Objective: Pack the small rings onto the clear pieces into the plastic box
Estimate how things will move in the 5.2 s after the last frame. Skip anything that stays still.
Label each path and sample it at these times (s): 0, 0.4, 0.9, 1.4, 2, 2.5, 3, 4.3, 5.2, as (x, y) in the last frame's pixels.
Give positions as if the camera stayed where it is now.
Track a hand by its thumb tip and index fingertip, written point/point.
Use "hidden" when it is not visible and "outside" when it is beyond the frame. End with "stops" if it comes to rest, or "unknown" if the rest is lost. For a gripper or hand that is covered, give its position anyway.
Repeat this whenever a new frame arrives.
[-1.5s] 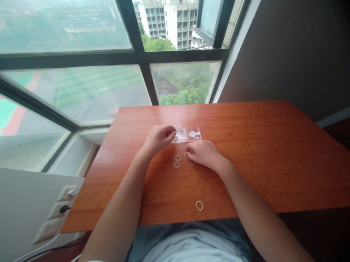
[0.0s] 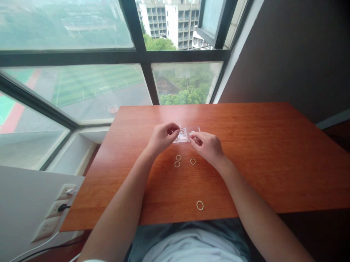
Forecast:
small pale yellow ring: (192, 162) (192, 162) (191, 156) (190, 141) (190, 144) (192, 146) (189, 137) hidden hidden
small pale yellow ring: (178, 158) (178, 158) (178, 158) (178, 158) (178, 158) (178, 158) (178, 158) (178, 158) (186, 155)
left hand: (178, 132)/(179, 132) (178, 132)/(179, 131) (178, 132)/(180, 132) (181, 133)/(182, 134) (183, 135)/(185, 137) (183, 135)/(184, 137) (186, 137)/(187, 139) (178, 133)/(179, 133) (179, 134)/(180, 135)
right hand: (193, 140)/(191, 140) (193, 154)/(191, 157) (192, 154)/(192, 155) (193, 140)/(191, 140) (195, 142)/(194, 143) (195, 148)/(193, 149) (194, 141)/(192, 141) (187, 151)/(185, 152) (188, 154)/(189, 155)

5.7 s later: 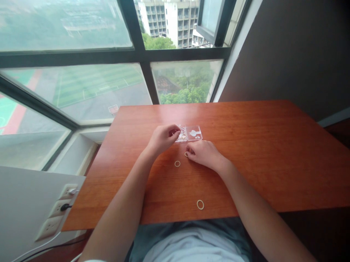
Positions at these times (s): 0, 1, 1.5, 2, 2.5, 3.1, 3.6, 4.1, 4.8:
small pale yellow ring: (187, 154) (189, 139) (189, 138) hidden hidden hidden hidden hidden hidden
small pale yellow ring: (177, 164) (177, 164) (177, 164) (177, 164) (177, 164) (182, 156) (193, 148) (190, 139) (190, 138)
left hand: (179, 134)/(180, 134) (188, 136)/(189, 139) (190, 139)/(190, 140) (181, 133)/(182, 133) (179, 132)/(181, 132) (179, 132)/(180, 132) (179, 132)/(181, 132) (181, 133)/(182, 134) (189, 139)/(189, 140)
right hand: (189, 152)/(190, 154) (193, 138)/(193, 137) (193, 138)/(192, 138) (192, 139)/(191, 137) (187, 145)/(185, 145) (184, 154)/(184, 154) (194, 146)/(195, 146) (192, 140)/(191, 140) (193, 139)/(192, 137)

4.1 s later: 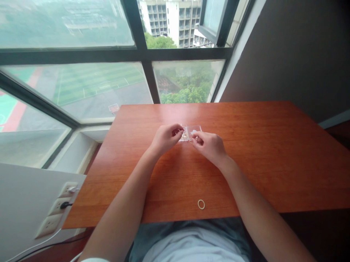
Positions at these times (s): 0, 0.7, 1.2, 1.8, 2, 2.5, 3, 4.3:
small pale yellow ring: (201, 205) (201, 205) (201, 205) (201, 205) (201, 205) (201, 205) (201, 205) (183, 153)
left hand: (182, 133)/(183, 133) (190, 138)/(190, 139) (189, 138)/(190, 140) (177, 128)/(177, 130) (178, 129)/(178, 130) (179, 132)/(181, 131) stops
right hand: (193, 140)/(193, 140) (194, 138)/(193, 137) (194, 138)/(193, 136) (191, 148)/(190, 149) (191, 148)/(190, 149) (191, 149)/(190, 150) (201, 178)/(202, 185) (185, 151)/(186, 152)

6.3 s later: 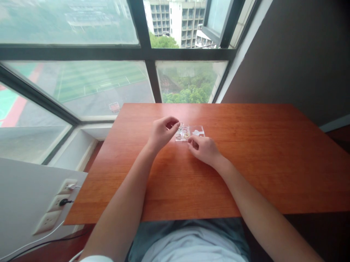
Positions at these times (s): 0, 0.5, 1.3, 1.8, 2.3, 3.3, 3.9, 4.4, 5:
left hand: (182, 127)/(182, 129) (182, 126)/(181, 128) (183, 141)/(181, 123) (184, 142)/(181, 124) (185, 141)/(183, 124) (188, 144)/(187, 126) (188, 143)/(187, 127) (189, 147)/(190, 129) (189, 149)/(190, 131)
right hand: (191, 143)/(190, 142) (187, 151)/(186, 151) (204, 136)/(202, 127) (203, 134)/(201, 124) (192, 142)/(186, 133) (192, 141)/(186, 136) (192, 142)/(186, 136) (191, 145)/(187, 133) (190, 147)/(188, 134)

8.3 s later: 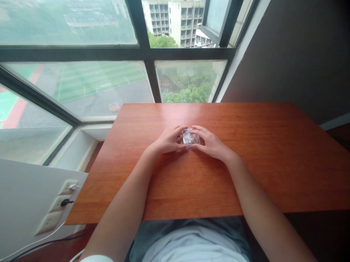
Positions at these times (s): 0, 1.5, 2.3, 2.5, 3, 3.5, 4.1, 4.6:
clear plastic hinged box: (191, 138) (212, 128) (224, 125) stops
left hand: (189, 148)/(190, 130) (190, 144)/(191, 138) (189, 143)/(191, 138) (189, 143)/(191, 137) (194, 150)/(202, 143) (196, 149)/(202, 144) stops
right hand: (194, 145)/(188, 134) (209, 133)/(218, 127) (216, 128)/(234, 127) (218, 125)/(236, 123) (182, 146)/(188, 155) stops

